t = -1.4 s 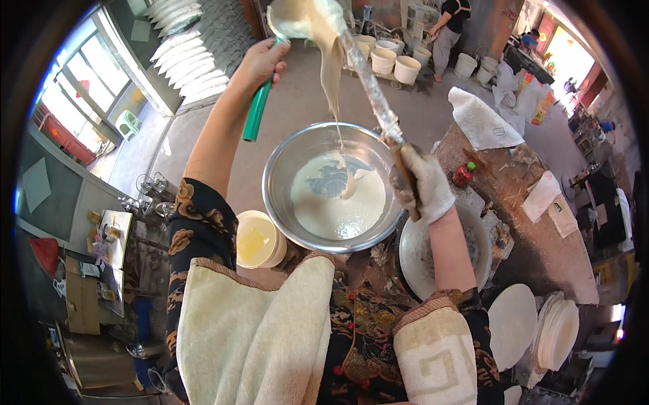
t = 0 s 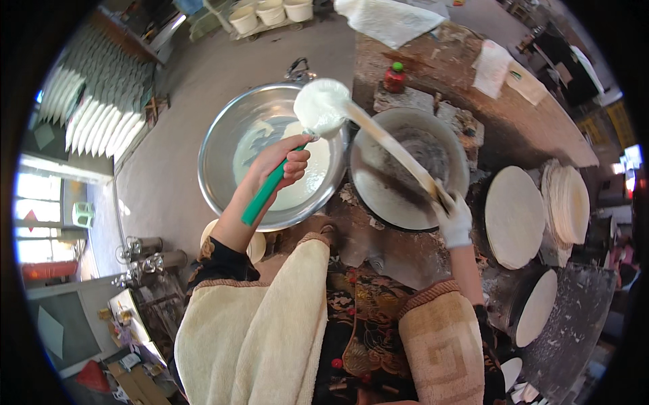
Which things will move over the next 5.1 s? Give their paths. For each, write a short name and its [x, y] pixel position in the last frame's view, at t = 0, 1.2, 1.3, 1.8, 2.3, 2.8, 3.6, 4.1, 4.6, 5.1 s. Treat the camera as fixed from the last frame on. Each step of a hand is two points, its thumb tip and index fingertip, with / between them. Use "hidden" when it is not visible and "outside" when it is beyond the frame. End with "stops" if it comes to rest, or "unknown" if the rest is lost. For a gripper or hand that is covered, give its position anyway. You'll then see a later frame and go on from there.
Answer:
metal ladle with green handle: [320, 113] [439, 154] [439, 154] [419, 132] [394, 126] [361, 127] [344, 172] [360, 209] [292, 168] [261, 185]
long wooden batter spreader: [398, 154] [440, 197] [438, 194] [424, 175] [414, 166] [410, 163] [405, 171] [410, 167] [410, 162] [398, 155]
left hand: [306, 138]/[311, 142] [411, 152]/[428, 146] [411, 152]/[428, 145] [392, 138]/[406, 127] [366, 141]/[378, 126] [344, 150]/[347, 135] [333, 200]/[329, 184] [341, 237]/[344, 218] [313, 199]/[309, 195] [259, 202]/[264, 210]
right hand: [435, 207]/[440, 187] [419, 231]/[422, 226] [418, 225]/[419, 221] [409, 210]/[410, 207] [410, 206]/[410, 204] [428, 205]/[426, 201] [441, 194]/[435, 192] [460, 179]/[452, 178] [453, 168]/[447, 165] [444, 168]/[439, 166]

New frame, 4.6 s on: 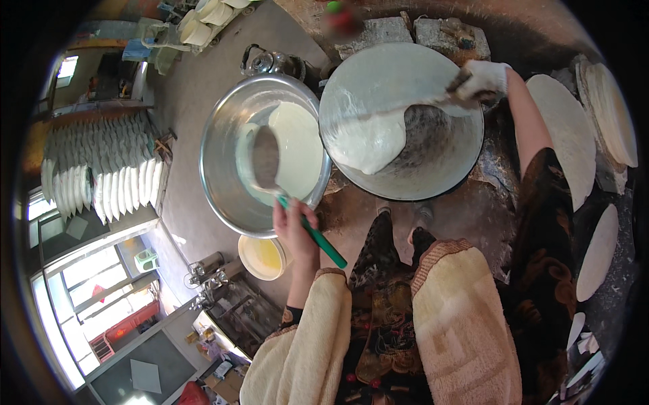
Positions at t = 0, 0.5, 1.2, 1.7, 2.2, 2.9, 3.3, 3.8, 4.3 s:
metal ladle with green handle: [264, 180] [258, 196] [266, 199] [261, 175] [249, 172] [260, 158] [271, 152] [275, 144] [332, 156]
long wooden batter spreader: [404, 107] [385, 105] [432, 140] [349, 150] [407, 126] [409, 156] [424, 158] [453, 98] [446, 132]
left hand: [298, 202]/[294, 197] [264, 212]/[270, 219] [270, 219]/[279, 220] [268, 190]/[272, 198] [257, 190]/[260, 196] [263, 180]/[270, 182] [272, 176]/[281, 176] [274, 174]/[288, 170] [320, 180]/[318, 198]
right hand: [459, 97]/[452, 94] [447, 101]/[442, 98] [514, 127]/[502, 115] [382, 213]/[391, 205] [416, 188]/[424, 186] [442, 205]/[448, 201] [461, 203]/[466, 197] [475, 159]/[483, 151] [444, 176]/[443, 163]

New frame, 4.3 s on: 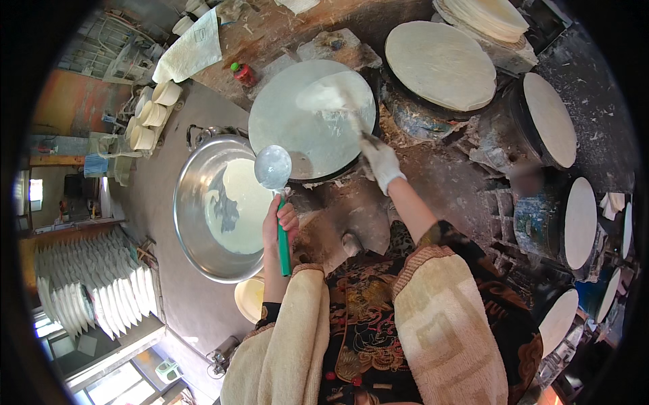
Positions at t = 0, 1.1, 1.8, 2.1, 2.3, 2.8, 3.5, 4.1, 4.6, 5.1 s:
metal ladle with green handle: [274, 170] [291, 121] [195, 195] [193, 185] [261, 157] [352, 104] [395, 91] [351, 112] [345, 134] [320, 156]
long wooden batter spreader: [351, 109] [330, 110] [308, 184] [322, 169] [332, 122] [349, 159] [390, 135] [349, 155] [348, 176] [328, 198]
left hand: [274, 194]/[277, 208] [311, 132]/[315, 137] [207, 211]/[199, 209] [211, 203]/[218, 205] [262, 182]/[268, 195] [354, 156]/[354, 181] [394, 131]/[392, 157] [358, 150]/[359, 177] [355, 170]/[356, 194] [338, 192]/[340, 216]
right hand: [368, 141]/[365, 135] [359, 153]/[357, 153] [342, 187]/[342, 178] [351, 193]/[357, 188] [361, 184]/[357, 182] [488, 156]/[486, 155] [522, 151]/[524, 160] [523, 152]/[518, 155] [480, 125]/[483, 115] [432, 108]/[432, 103]

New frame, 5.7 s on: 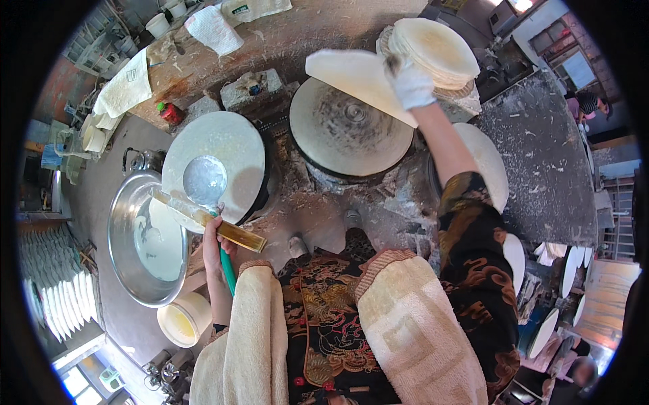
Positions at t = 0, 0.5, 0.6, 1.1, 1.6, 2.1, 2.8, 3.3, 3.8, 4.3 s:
metal ladle with green handle: [205, 182] [236, 158] [238, 154] [252, 140] [258, 138] [206, 196] [166, 250] [158, 242] [62, 259] [90, 256]
long wooden batter spreader: [208, 220] [243, 196] [243, 190] [255, 175] [276, 181] [189, 217] [178, 244] [177, 245] [108, 247] [133, 240]
large thin round pancake: [363, 81] [427, 11] [436, 17] [431, 45] stops
left hand: [216, 216]/[216, 235] [250, 188]/[255, 207] [251, 186]/[256, 205] [264, 175]/[266, 191] [273, 170]/[278, 178] [225, 206]/[231, 210] [172, 256]/[177, 256] [165, 248]/[168, 249] [75, 269]/[80, 270] [94, 266]/[97, 273]
right hand: [387, 65]/[394, 59] [484, 12]/[489, 19] [487, 32]/[491, 41] [476, 59]/[475, 66] [475, 69]/[479, 69] [247, 217]/[237, 209] [189, 236]/[196, 231] [193, 247]/[198, 246] [130, 251]/[133, 251] [157, 236]/[162, 239]

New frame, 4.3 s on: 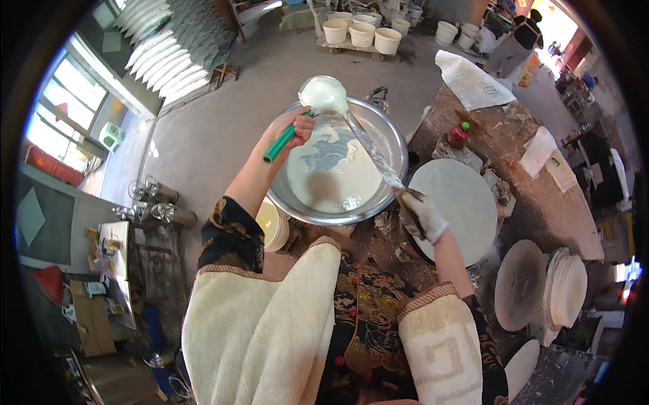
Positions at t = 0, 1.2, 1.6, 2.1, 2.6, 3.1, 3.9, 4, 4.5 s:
metal ladle with green handle: [321, 97] [537, 284] [532, 295] [531, 279] [528, 256] [515, 239] [486, 253] [480, 257] [479, 294]
long wooden batter spreader: [378, 160] [502, 314] [500, 325] [514, 302] [518, 285] [513, 277] [516, 271] [506, 277] [506, 286]
left hand: [308, 105]/[305, 112] [524, 282]/[518, 281] [525, 294]/[520, 296] [521, 266]/[532, 269] [514, 249]/[525, 247] [500, 240]/[509, 234] [469, 265]/[476, 253] [464, 271]/[471, 258] [458, 298]/[472, 291]
right hand: [408, 196]/[396, 196] [477, 351]/[467, 346] [480, 342]/[472, 340] [501, 311]/[496, 311] [499, 306]/[493, 306] [501, 314]/[494, 314] [520, 305]/[515, 307] [515, 314]/[511, 315] [524, 310]/[520, 311]

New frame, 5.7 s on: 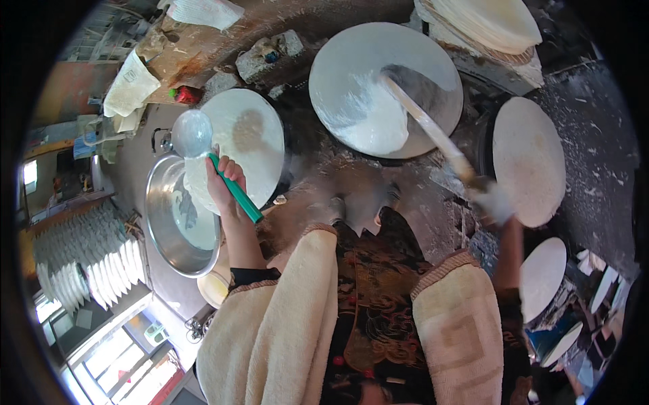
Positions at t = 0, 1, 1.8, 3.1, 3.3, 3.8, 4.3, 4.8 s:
metal ladle with green handle: [194, 137] [202, 109] [255, 86] [330, 109] [337, 108] [340, 87] [364, 69] [363, 75]
long wooden batter spreader: [434, 132] [404, 114] [399, 120] [442, 119] [421, 85] [447, 88] [411, 109] [389, 100]
left hand: [203, 160]/[215, 150] [213, 140]/[224, 132] [254, 126]/[268, 119] [319, 139]/[330, 139] [325, 139]/[336, 140] [327, 109]/[331, 120] [362, 90]/[365, 96] [354, 87]/[358, 96]
right hand: [476, 188]/[474, 181] [423, 170]/[428, 171] [431, 170]/[437, 167] [428, 148]/[427, 142] [421, 135]/[418, 130] [447, 124]/[444, 119] [398, 158]/[399, 156] [397, 149]/[397, 142]

